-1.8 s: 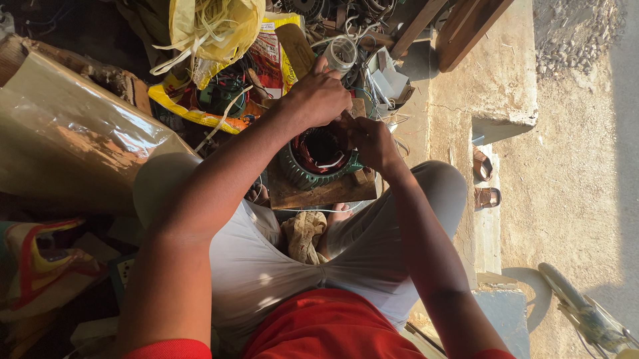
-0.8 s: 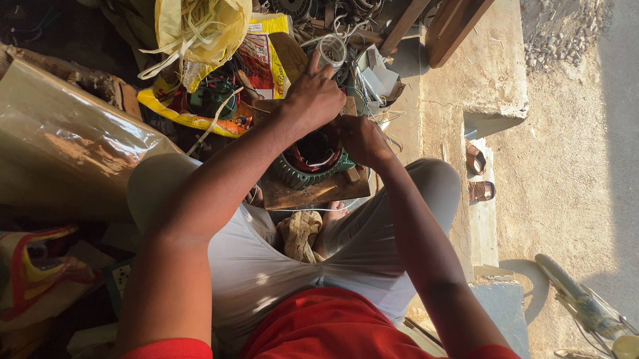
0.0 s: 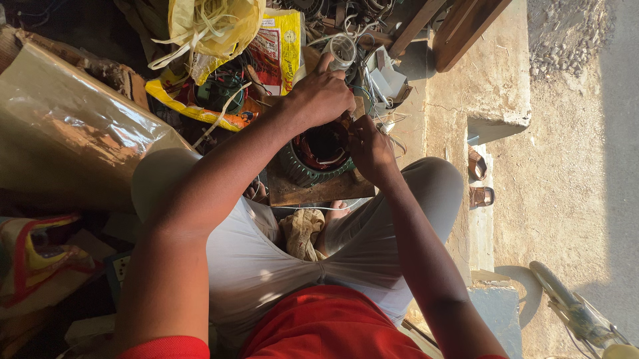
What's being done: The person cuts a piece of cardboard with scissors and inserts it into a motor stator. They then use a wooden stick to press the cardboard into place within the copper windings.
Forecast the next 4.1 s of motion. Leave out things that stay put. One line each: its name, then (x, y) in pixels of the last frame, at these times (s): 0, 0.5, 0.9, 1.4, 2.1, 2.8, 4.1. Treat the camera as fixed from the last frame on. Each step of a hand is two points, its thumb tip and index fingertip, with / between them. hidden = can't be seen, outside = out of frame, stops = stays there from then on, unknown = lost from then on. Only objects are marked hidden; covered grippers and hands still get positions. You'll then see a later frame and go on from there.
brown cardboard strip: (312, 64) (275, 77) (274, 77) (308, 49) (371, 92) (368, 98) (362, 85)
left hand: (342, 104)/(341, 114) (322, 89)/(329, 98) (319, 114)/(331, 110) (338, 122)/(339, 111) (327, 134)/(347, 127) (334, 125)/(339, 128) (333, 121)/(329, 126)
right hand: (352, 137)/(355, 128) (352, 133)/(351, 131) (355, 132)/(350, 125) (350, 134)/(350, 127) (367, 129)/(367, 126) (363, 129)/(363, 126) (351, 135)/(358, 130)

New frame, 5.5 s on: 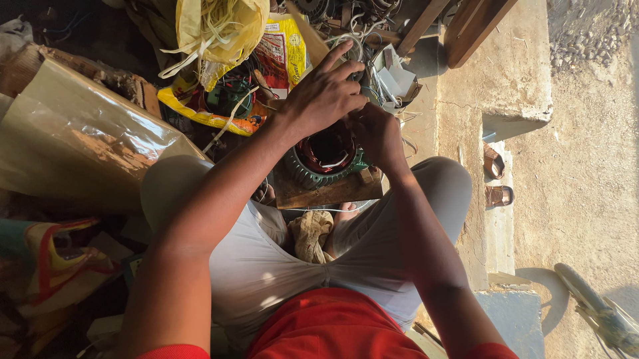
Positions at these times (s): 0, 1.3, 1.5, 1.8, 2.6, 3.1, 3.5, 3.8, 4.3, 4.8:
brown cardboard strip: (319, 55) (313, 67) (306, 65) (307, 67) (290, 65) (282, 77) (288, 79) (294, 75) (306, 71) (352, 124)
left hand: (355, 94)/(356, 102) (336, 90)/(328, 110) (337, 90)/(330, 109) (338, 94)/(333, 109) (332, 111)/(338, 109) (334, 100)/(331, 113) (336, 98)/(326, 112) (335, 100)/(332, 115) (337, 103)/(329, 112) (339, 107)/(354, 121)
right hand: (351, 122)/(352, 114) (358, 129)/(352, 126) (354, 125)/(357, 125) (355, 130)/(358, 131) (352, 127)/(355, 130) (352, 132)/(356, 135) (350, 129)/(356, 135) (357, 130)/(359, 136) (363, 137)/(363, 138) (358, 139)/(360, 143)

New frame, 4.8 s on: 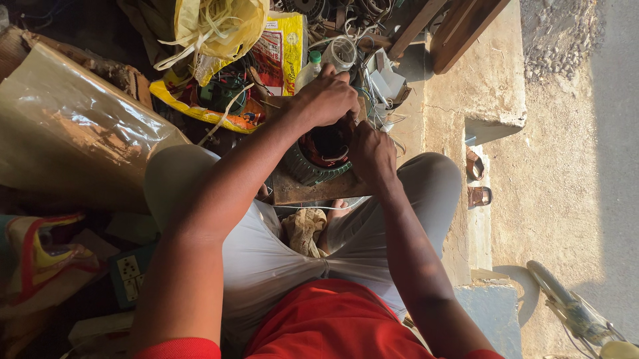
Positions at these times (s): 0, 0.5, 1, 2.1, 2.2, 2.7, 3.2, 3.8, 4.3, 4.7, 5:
brown cardboard strip: (351, 120) (316, 76) (316, 73) (263, 86) (260, 89) (260, 87) (265, 85) (267, 105) (251, 117) (326, 106) (317, 107)
left hand: (339, 103)/(352, 117) (342, 113)/(351, 125) (340, 105)/(350, 112) (323, 102)/(337, 98) (323, 106)/(325, 99) (319, 110)/(317, 104) (309, 105)/(308, 103) (319, 107)/(316, 105) (315, 114)/(304, 105) (307, 109)/(306, 108) (316, 113)/(307, 111)
right hand: (358, 134)/(359, 138) (352, 141)/(357, 145) (353, 129)/(354, 130) (344, 109)/(342, 105) (343, 110)/(343, 108) (340, 111)/(339, 109) stops

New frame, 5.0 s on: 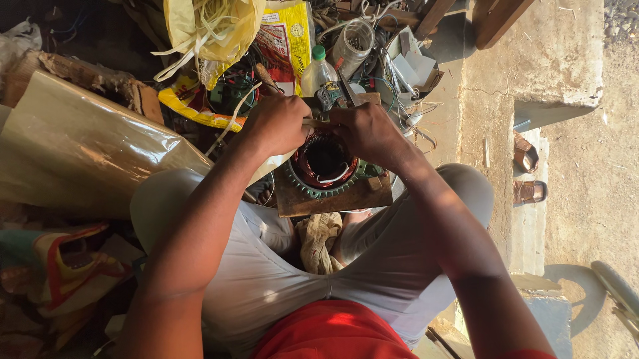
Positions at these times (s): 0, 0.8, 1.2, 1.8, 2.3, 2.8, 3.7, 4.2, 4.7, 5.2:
brown cardboard strip: (310, 124) (320, 123) (235, 142) (252, 114) (256, 105) (257, 100) (311, 118) (314, 123) (316, 121) (321, 127)
left hand: (310, 128)/(301, 126) (298, 127)/(297, 125) (322, 121)/(330, 120) (320, 118)/(326, 126) (318, 123)/(330, 125) (318, 122)/(330, 127) (312, 120)/(317, 109) (308, 125)/(306, 122) (296, 123)/(292, 117) (315, 129)/(306, 129)
right hand: (333, 130)/(330, 123) (345, 134)/(350, 126) (343, 135)/(348, 127) (335, 149)/(344, 134) (338, 151)/(346, 133) (337, 144)/(346, 135) (348, 142)/(350, 136) (351, 140)/(350, 135) (350, 138)/(347, 130) (349, 138)/(348, 126)

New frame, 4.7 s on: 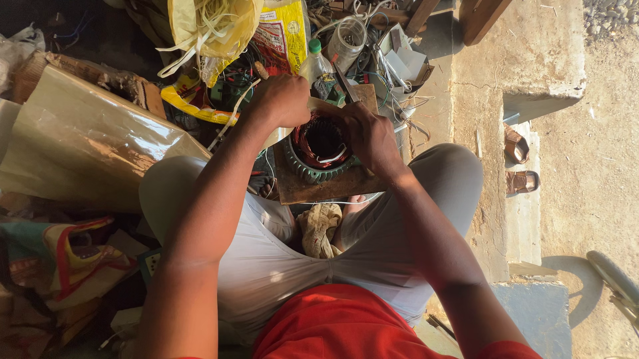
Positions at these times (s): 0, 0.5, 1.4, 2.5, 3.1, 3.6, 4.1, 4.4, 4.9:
brown cardboard strip: (316, 105) (320, 110) (321, 110) (321, 69) (312, 54) (305, 49) (296, 48) (296, 46) (291, 44)
large metal scissors: (352, 96) (352, 96) (352, 96) (358, 124) (358, 117) (357, 119) (356, 115) (358, 116) (410, 127)
left hand: (297, 109)/(293, 104) (315, 114)/(306, 114) (314, 117)/(302, 99) (329, 103)/(298, 41) (327, 110)/(285, 32) (319, 106)/(278, 29) (303, 95)/(266, 27) (305, 99)/(268, 29) (312, 103)/(261, 23)
right hand: (348, 118)/(345, 111) (348, 118)/(346, 107) (351, 119)/(351, 113) (369, 140)/(375, 137) (375, 146)/(378, 126) (372, 160)/(381, 128) (372, 158)/(375, 124) (362, 142)/(378, 122) (393, 174)/(398, 133)

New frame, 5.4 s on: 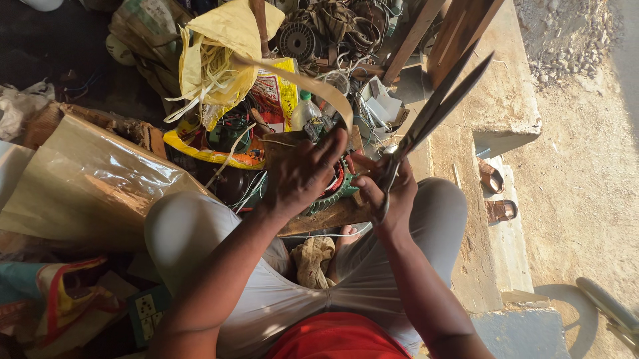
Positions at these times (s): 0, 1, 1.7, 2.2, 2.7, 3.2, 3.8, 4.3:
brown cardboard strip: (318, 88) (292, 68) (311, 74) (312, 75) (312, 75) (314, 78) (317, 81) (335, 85)
large metal scissors: (406, 145) (349, 185) (353, 184) (353, 185) (353, 185) (354, 185) (353, 187) (360, 187)
left hand: (331, 155)/(340, 129) (330, 148)/(290, 82) (339, 161)/(305, 88) (340, 161)/(307, 90) (339, 163)/(306, 91) (341, 164)/(308, 93) (344, 167)/(312, 97) (356, 181)/(331, 110)
right hand: (357, 178)/(376, 169) (343, 234)/(338, 199) (346, 230)/(340, 193) (344, 231)/(341, 194) (344, 229)/(341, 194) (344, 230)/(340, 193) (348, 234)/(341, 197) (363, 232)/(343, 199)

